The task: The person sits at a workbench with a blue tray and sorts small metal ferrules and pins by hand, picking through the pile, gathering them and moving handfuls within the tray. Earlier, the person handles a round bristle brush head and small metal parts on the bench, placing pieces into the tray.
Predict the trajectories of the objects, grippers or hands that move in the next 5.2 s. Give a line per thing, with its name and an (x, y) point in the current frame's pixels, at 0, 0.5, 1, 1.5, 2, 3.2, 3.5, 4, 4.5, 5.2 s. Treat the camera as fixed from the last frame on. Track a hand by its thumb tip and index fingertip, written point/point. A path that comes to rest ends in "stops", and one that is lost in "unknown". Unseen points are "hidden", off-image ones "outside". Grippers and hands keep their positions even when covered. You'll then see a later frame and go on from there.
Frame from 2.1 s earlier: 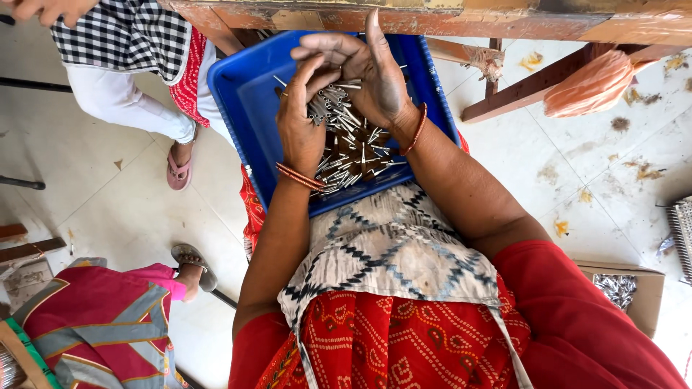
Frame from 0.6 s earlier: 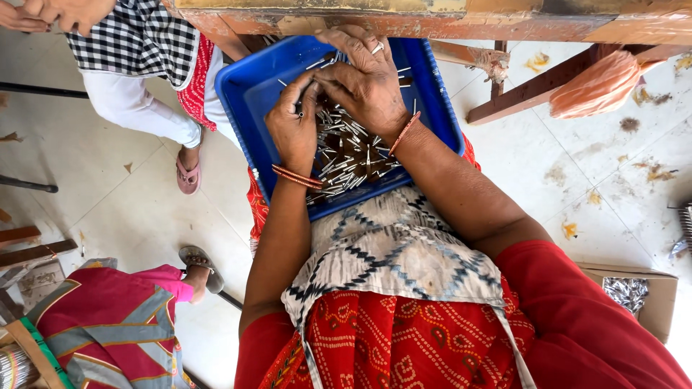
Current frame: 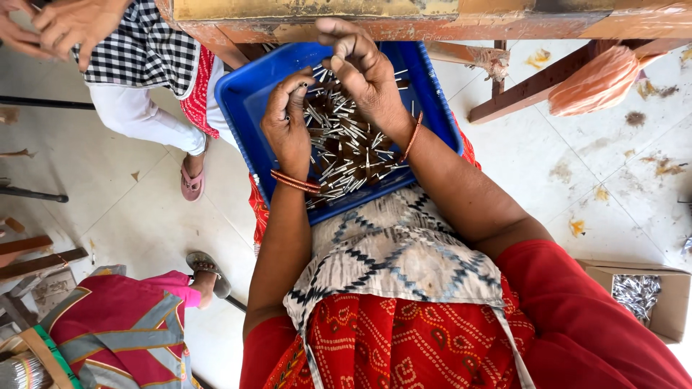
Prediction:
round bundle of metal ferrules with brown bristles: hidden hidden outside outside (297, 73) (298, 114) hidden hidden hidden hidden
left hand: (303, 85)/(310, 79) (308, 75)/(287, 14) outside (396, 41)/outside (325, 68)/(323, 64) (311, 100)/(311, 93) (307, 110)/(329, 84) (286, 108)/(311, 70) (301, 109)/(324, 78) (314, 107)/(341, 84)
right hand: (330, 64)/(334, 64) (335, 64)/(327, 50) (315, 105)/(306, 95) (309, 111)/(303, 98) (335, 79)/(324, 71) (314, 121)/(297, 89) (298, 87)/(285, 81) (288, 126)/(277, 110) (301, 100)/(288, 88) (305, 85)/(294, 71)

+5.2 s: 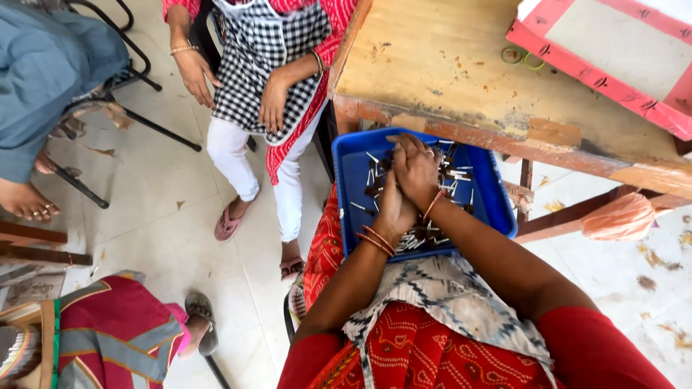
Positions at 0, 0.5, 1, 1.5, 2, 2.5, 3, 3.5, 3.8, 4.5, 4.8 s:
left hand: (393, 166)/(417, 157) (375, 163)/(393, 146) (390, 160)/(413, 154) (383, 160)/(401, 142) (382, 154)/(401, 137) (393, 161)/(417, 149) (380, 156)/(395, 139) (393, 168)/(421, 165) (392, 166)/(420, 159) (395, 161)/(419, 154) (393, 153)/(415, 141)
right hand: (397, 147)/(390, 136) (377, 163)/(394, 144) (393, 154)/(388, 139) (385, 168)/(384, 151) (386, 159)/(384, 143) (397, 156)/(393, 144) (384, 170)/(384, 151) (401, 149)/(396, 141) (400, 151)/(394, 139) (400, 144)/(397, 131) (397, 155)/(394, 139)

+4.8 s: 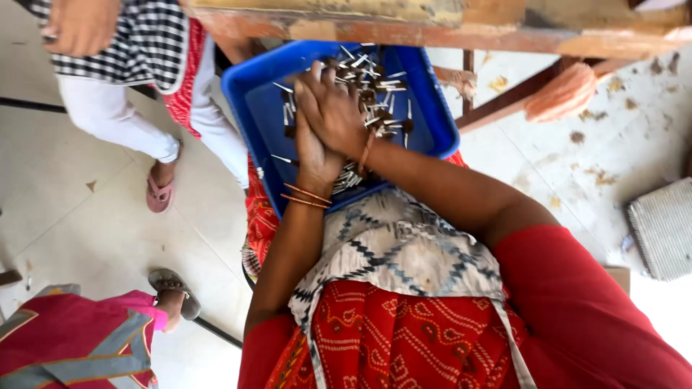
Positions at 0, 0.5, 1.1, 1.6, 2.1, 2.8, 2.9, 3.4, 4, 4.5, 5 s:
round bundle of metal ferrules with brown bristles: hidden hidden hidden (315, 132) (318, 111) (312, 114) (312, 114) (310, 112) (307, 113) (308, 116) (310, 124)
left hand: (294, 95)/(319, 69) (285, 105)/(306, 73) (296, 114)/(316, 95) (297, 111)/(330, 96) (337, 108)/(340, 96) (334, 107)/(333, 92) (330, 107)/(327, 93) (329, 107)/(324, 93) (322, 105)/(321, 92) (327, 107)/(329, 93) (322, 120)/(327, 100)
right hand: (301, 95)/(293, 74) (290, 109)/(288, 84) (297, 87)/(291, 69) (294, 90)/(289, 76) (381, 59)/(337, 66) (344, 111)/(327, 86) (342, 120)/(318, 94) (327, 111)/(328, 94) (332, 101)/(332, 89) (354, 85)/(356, 79) (325, 120)/(318, 106)

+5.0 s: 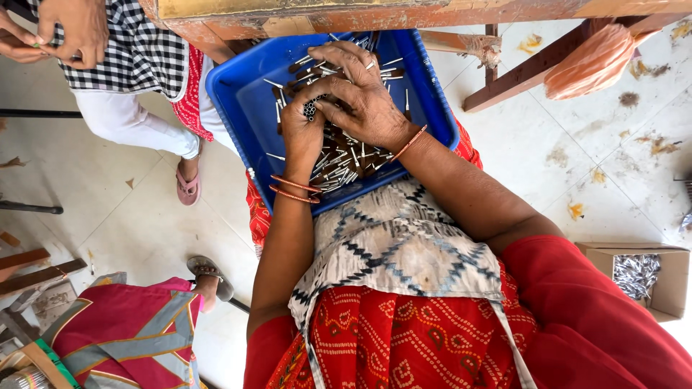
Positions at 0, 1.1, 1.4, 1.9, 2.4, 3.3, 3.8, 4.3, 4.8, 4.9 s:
left hand: (323, 104)/(327, 82) (321, 95)/(326, 78) (315, 84)/(325, 80) (319, 86)/(325, 76) (326, 99)/(326, 75) (322, 90)/(326, 80) (323, 86)/(325, 70) (329, 97)/(306, 57) (321, 86)/(323, 75) (322, 87)/(323, 77)
right hand: (322, 107)/(311, 93) (332, 98)/(339, 90) (358, 57)/(360, 56) (331, 87)/(322, 73) (321, 106)/(318, 92) (333, 93)/(337, 81) (336, 79)/(329, 59) (320, 109)/(317, 98) (339, 81)/(325, 61) (334, 84)/(326, 68)

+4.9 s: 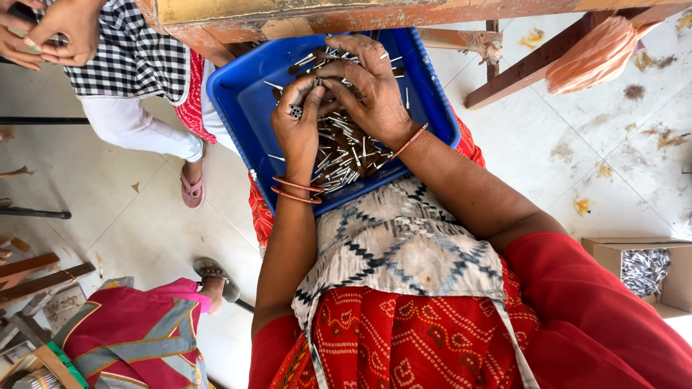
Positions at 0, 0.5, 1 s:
right hand: (330, 86)/(322, 70) (326, 89)/(330, 74) (342, 67)/(349, 62)

